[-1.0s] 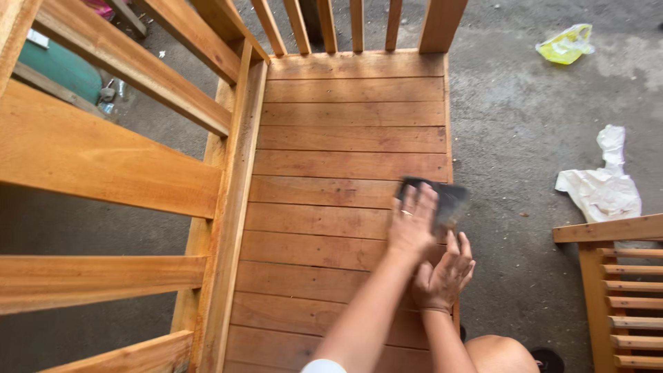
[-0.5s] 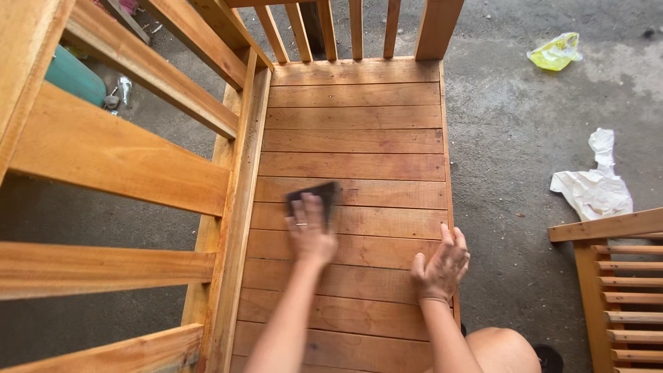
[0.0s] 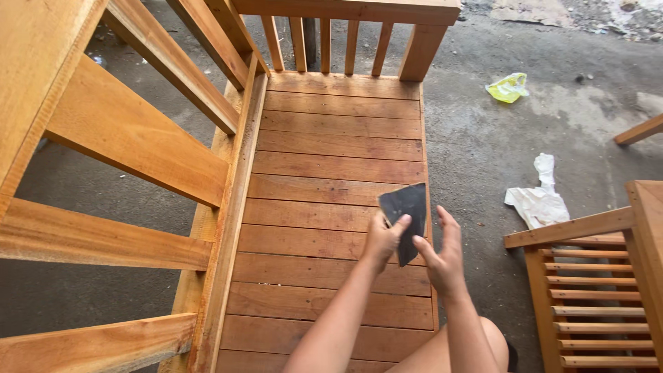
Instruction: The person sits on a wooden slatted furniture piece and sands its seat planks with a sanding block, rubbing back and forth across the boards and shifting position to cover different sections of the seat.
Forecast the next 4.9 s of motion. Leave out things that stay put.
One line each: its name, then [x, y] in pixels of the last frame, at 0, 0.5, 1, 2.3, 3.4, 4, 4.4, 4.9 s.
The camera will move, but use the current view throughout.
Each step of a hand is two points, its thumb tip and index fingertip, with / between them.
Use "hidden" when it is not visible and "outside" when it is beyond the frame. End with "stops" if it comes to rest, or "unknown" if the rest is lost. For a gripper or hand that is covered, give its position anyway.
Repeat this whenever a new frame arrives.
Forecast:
black sandpaper sanding block: [405, 219] [357, 221] [358, 206] [355, 211] [338, 207] [335, 209] [375, 213] [401, 211]
left hand: [409, 216]/[409, 210] [347, 202]/[347, 200] [308, 213]/[291, 186] [313, 222]/[297, 193] [308, 223]/[294, 196] [303, 219]/[292, 194] stops
right hand: [417, 239]/[440, 209] [363, 267]/[367, 210] [345, 232]/[337, 197] [343, 239]/[332, 209] [327, 239]/[318, 210] [331, 234]/[319, 206] [362, 241]/[352, 208] [380, 236]/[378, 203]

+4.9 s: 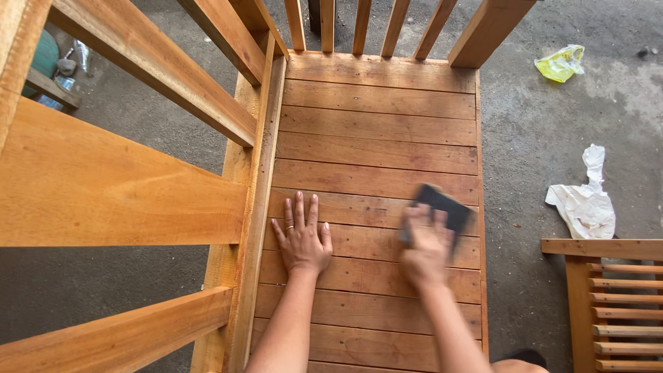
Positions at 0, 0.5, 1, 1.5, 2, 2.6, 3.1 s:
black sandpaper sanding block: [437, 218] [457, 218] [459, 219] [442, 214] [383, 213] [376, 210] [364, 201]
right hand: [411, 243]/[410, 207] [435, 239]/[433, 203] [436, 246]/[432, 211] [428, 244]/[417, 207] [384, 244]/[384, 213] [365, 242]/[388, 205] [366, 236]/[381, 194]

